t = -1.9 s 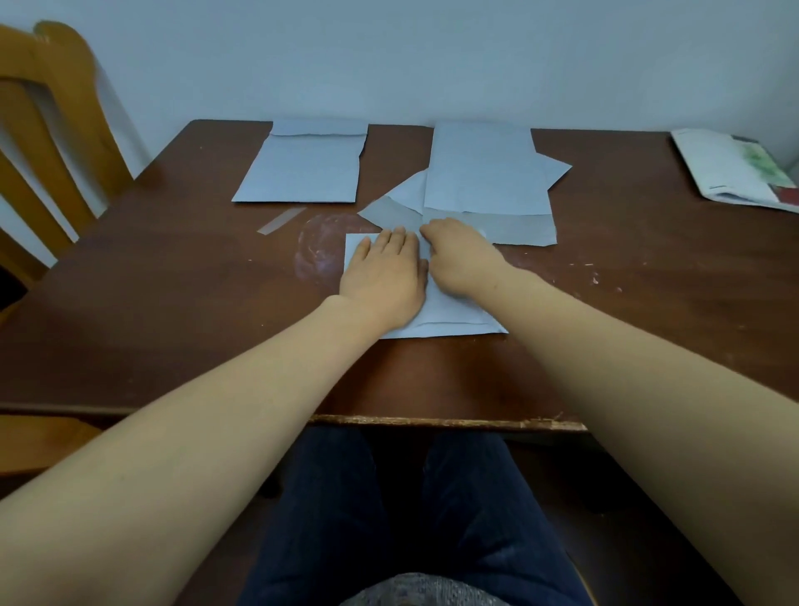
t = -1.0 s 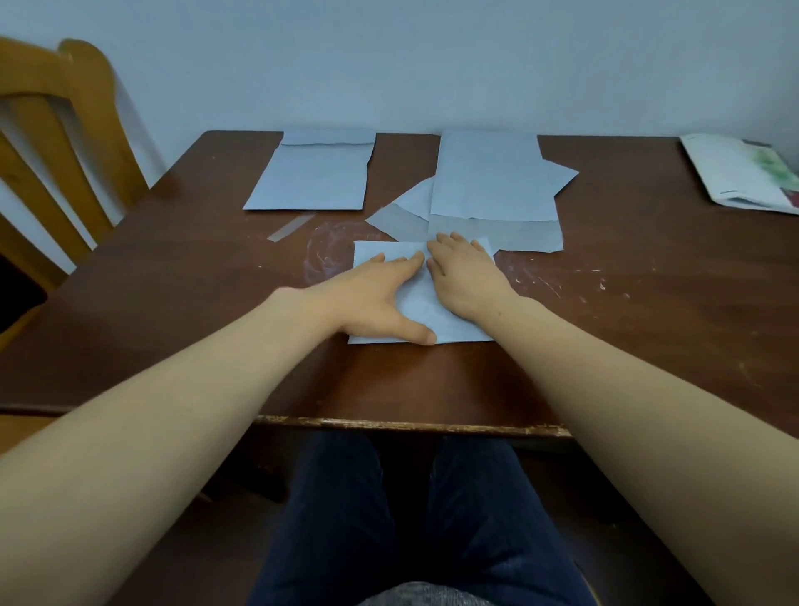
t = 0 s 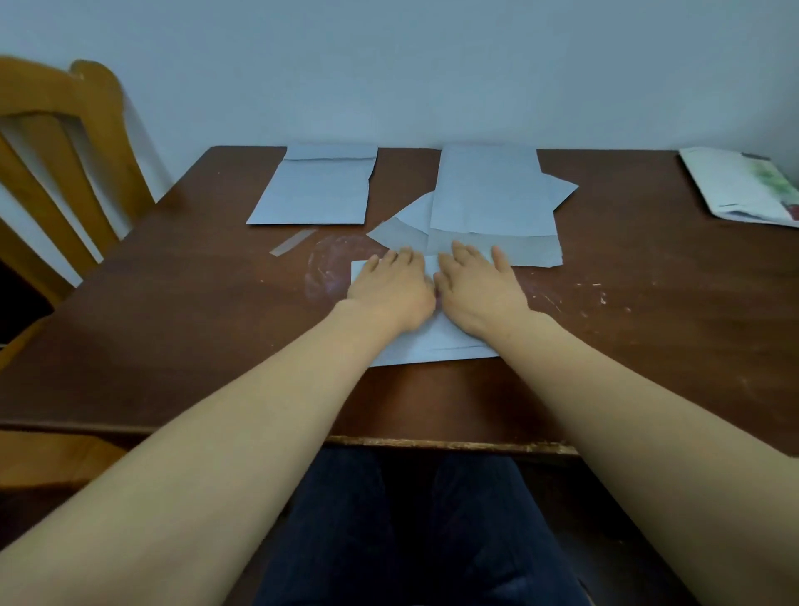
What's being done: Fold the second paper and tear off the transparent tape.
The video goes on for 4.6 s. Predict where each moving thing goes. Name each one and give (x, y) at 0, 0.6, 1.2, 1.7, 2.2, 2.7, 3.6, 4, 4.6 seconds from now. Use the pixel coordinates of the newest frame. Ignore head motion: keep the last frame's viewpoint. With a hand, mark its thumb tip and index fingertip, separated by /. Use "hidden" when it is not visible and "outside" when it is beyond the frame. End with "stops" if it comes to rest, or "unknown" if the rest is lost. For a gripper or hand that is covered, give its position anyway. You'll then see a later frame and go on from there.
transparent tape strip: hidden hidden hidden hidden hidden (421, 249) (458, 236) (462, 240) (435, 241)
left hand: (424, 274)/(412, 250) (424, 295)/(409, 261) (454, 363)/(456, 288) (431, 344)/(449, 307) (374, 258)/(375, 276) (352, 238)/(354, 270) (466, 250)/(463, 234) (467, 240)/(461, 228) (409, 207)/(421, 213)
right hand: (443, 272)/(446, 253) (435, 291)/(442, 259) (474, 367)/(458, 296) (479, 336)/(459, 320) (477, 280)/(475, 268) (476, 260)/(476, 259) (472, 266)/(469, 253) (471, 260)/(467, 251) (477, 238)/(480, 237)

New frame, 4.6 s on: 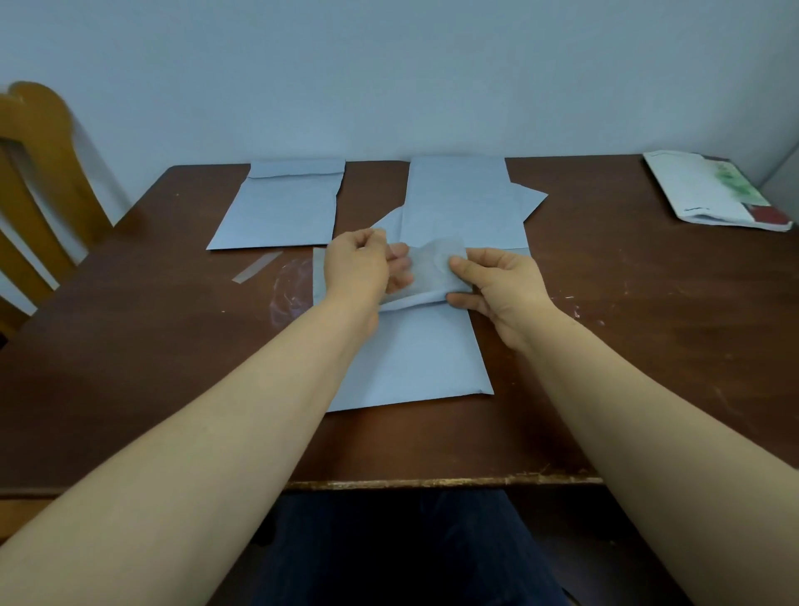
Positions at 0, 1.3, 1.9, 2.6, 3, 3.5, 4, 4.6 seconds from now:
white paper mailer envelope: (399, 327) (406, 316) (402, 318) (402, 315) (404, 319) (405, 311) (406, 318) (406, 327)
transparent tape strip: (406, 262) (260, 282) hidden hidden hidden hidden hidden hidden
left hand: (376, 229)/(389, 235) (252, 247)/(261, 242) (226, 263)/(234, 224) (352, 254)/(349, 259) (347, 225)/(342, 212) (349, 223)/(348, 221) (348, 228)/(357, 224) (344, 243)/(358, 235)
right hand: (449, 257)/(451, 256) (461, 258)/(467, 254) (461, 259)/(459, 257) (466, 205)/(465, 218) (444, 215)/(451, 217) (454, 228)/(451, 217) (447, 236)/(445, 228) (461, 244)/(441, 236)

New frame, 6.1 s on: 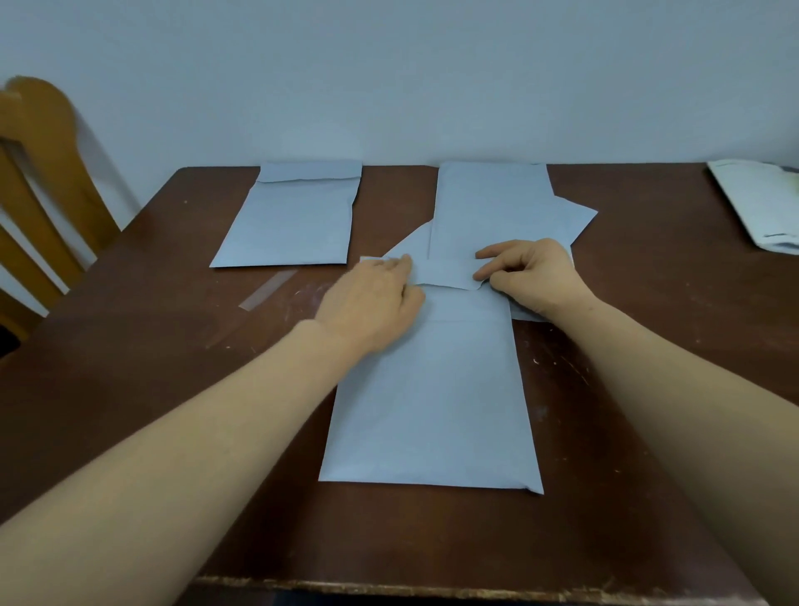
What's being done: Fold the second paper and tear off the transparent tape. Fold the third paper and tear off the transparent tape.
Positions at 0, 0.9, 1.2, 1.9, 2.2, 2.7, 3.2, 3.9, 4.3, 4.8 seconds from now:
white paper mailer envelope: (431, 362) (439, 365) (438, 366) (435, 367) (434, 365) (430, 362) (438, 362) (434, 376) (415, 296) (312, 197)
left hand: (409, 281)/(390, 295) (455, 306)/(405, 270) (478, 298)/(433, 272) (509, 306)/(459, 267) (530, 319)/(510, 273) (397, 301)/(386, 273) (412, 304)/(401, 278) (396, 352)/(352, 310) (296, 335)/(257, 305) (234, 286)/(235, 266)
right hand: (498, 277)/(475, 272) (490, 272)/(474, 266) (487, 275)/(473, 262) (518, 251)/(496, 256) (521, 245)/(494, 247) (504, 277)/(495, 291) (482, 279)/(485, 298) (457, 368)/(491, 377) (481, 256)/(490, 213) (371, 194)/(377, 174)

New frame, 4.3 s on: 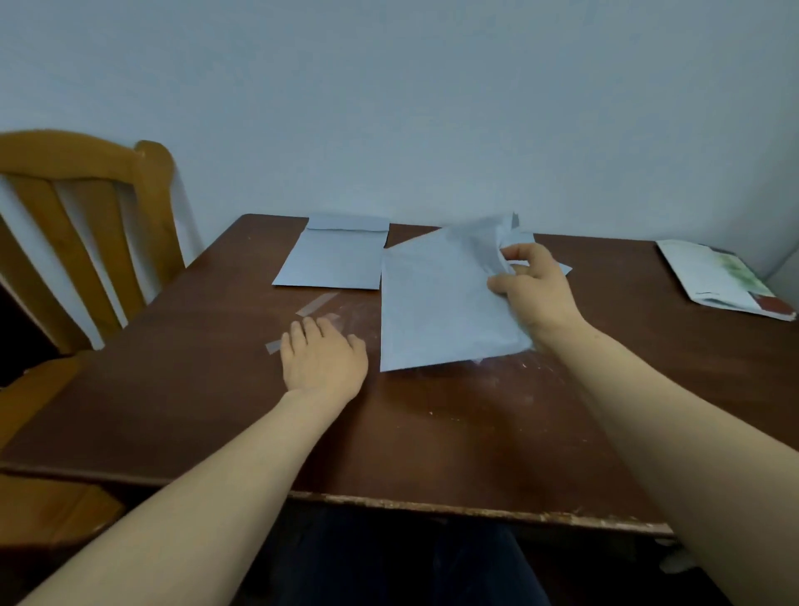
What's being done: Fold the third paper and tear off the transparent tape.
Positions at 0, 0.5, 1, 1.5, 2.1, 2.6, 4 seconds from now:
white paper mailer envelope: (449, 297) (372, 237) (354, 267) stops
white paper mailer envelope: (524, 240) (524, 240) (524, 240) (504, 267) (521, 282) (528, 370) (502, 335)
left hand: (349, 333)/(318, 312) (305, 295)/(306, 281) (319, 300)/(311, 270) (453, 315)/(453, 287) (438, 291)/(435, 277) (462, 328)/(431, 295) (435, 391)/(450, 353)
right hand: (492, 279)/(499, 252) (410, 239)/(415, 226) (431, 281)/(430, 254) (476, 311)/(481, 293) (513, 288)/(510, 295) (556, 313)/(549, 315) (541, 329)/(539, 351)

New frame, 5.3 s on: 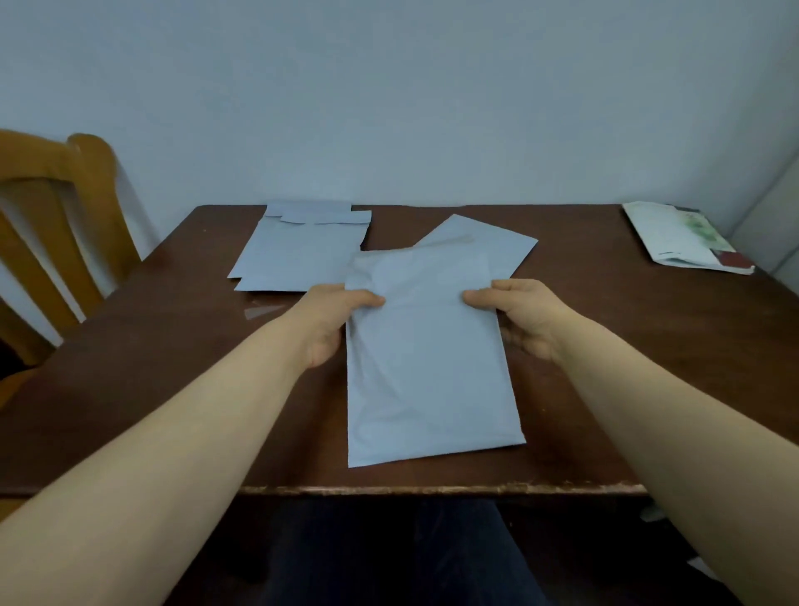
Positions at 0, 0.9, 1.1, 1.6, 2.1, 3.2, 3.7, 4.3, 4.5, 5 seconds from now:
white paper mailer envelope: (427, 350) (423, 363) (424, 367) (423, 366) (421, 355) stops
left hand: (387, 304)/(387, 295) (373, 332)/(376, 314) (373, 346)/(385, 307) (373, 377)/(396, 330) (354, 372)/(386, 346) (335, 383)/(384, 371) (423, 413)/(439, 362) (422, 413)/(444, 390) (415, 426)/(445, 391) (413, 400)/(427, 395)
right hand: (460, 299)/(458, 297) (462, 334)/(453, 312) (461, 346)/(444, 322) (475, 358)/(457, 344) (468, 367)/(454, 362) (463, 400)/(459, 401) (463, 401)/(459, 400) (463, 384)/(463, 393) (452, 307)/(429, 295) (422, 337)/(425, 302)

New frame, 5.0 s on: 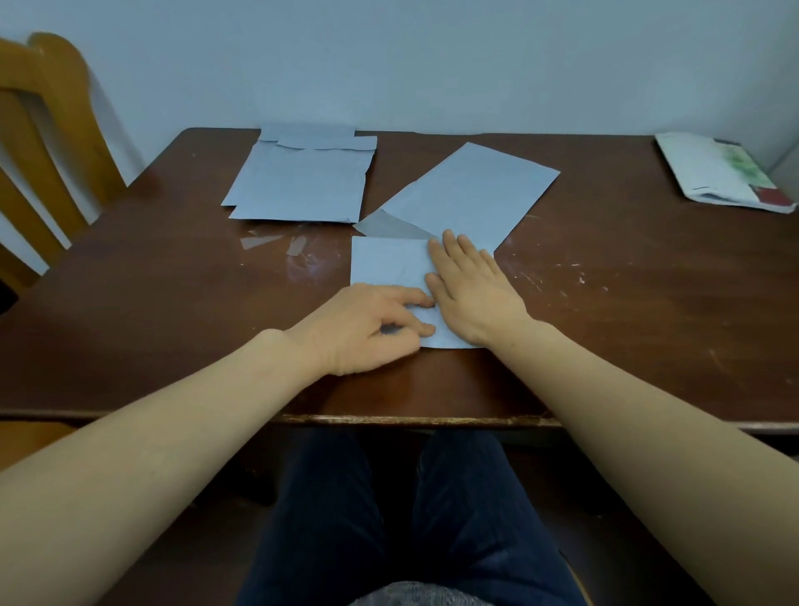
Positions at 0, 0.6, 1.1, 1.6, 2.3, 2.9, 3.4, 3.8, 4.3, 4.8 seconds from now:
left hand: (422, 332)/(436, 331) (431, 260)/(415, 232) (408, 265)/(385, 234) (425, 258)/(413, 215) (403, 266)/(387, 235) (421, 279)/(405, 242) (440, 324)/(454, 259) (448, 325)/(451, 270) (411, 248)/(409, 250) (358, 220)/(349, 195)
right hand: (431, 272)/(434, 236) (438, 272)/(449, 239) (429, 273)/(457, 238) (435, 276)/(470, 241) (434, 264)/(447, 239) (438, 284)/(451, 248) (503, 317)/(484, 263) (501, 334)/(479, 290) (503, 244)/(498, 244) (489, 237)/(490, 228)

